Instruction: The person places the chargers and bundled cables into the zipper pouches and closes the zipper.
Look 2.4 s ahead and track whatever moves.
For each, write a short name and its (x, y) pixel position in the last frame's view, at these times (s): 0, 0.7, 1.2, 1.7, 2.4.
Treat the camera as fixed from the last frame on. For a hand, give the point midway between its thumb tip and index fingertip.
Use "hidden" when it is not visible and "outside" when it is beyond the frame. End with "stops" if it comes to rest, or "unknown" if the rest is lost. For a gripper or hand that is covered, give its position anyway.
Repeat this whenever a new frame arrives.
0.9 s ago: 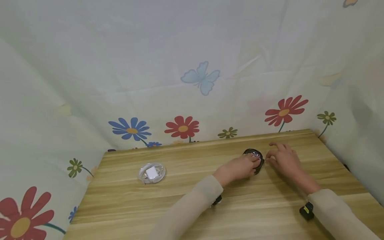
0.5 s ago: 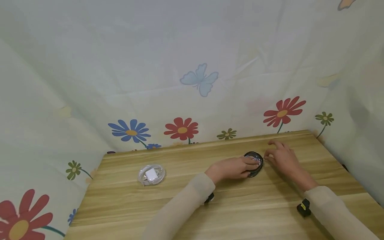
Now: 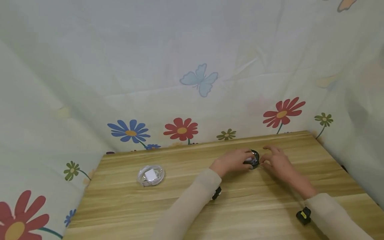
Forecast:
left hand: (248, 162) (244, 165) (242, 167) (241, 161) unknown
right hand: (256, 162) (256, 156) (253, 154) (252, 166) unknown

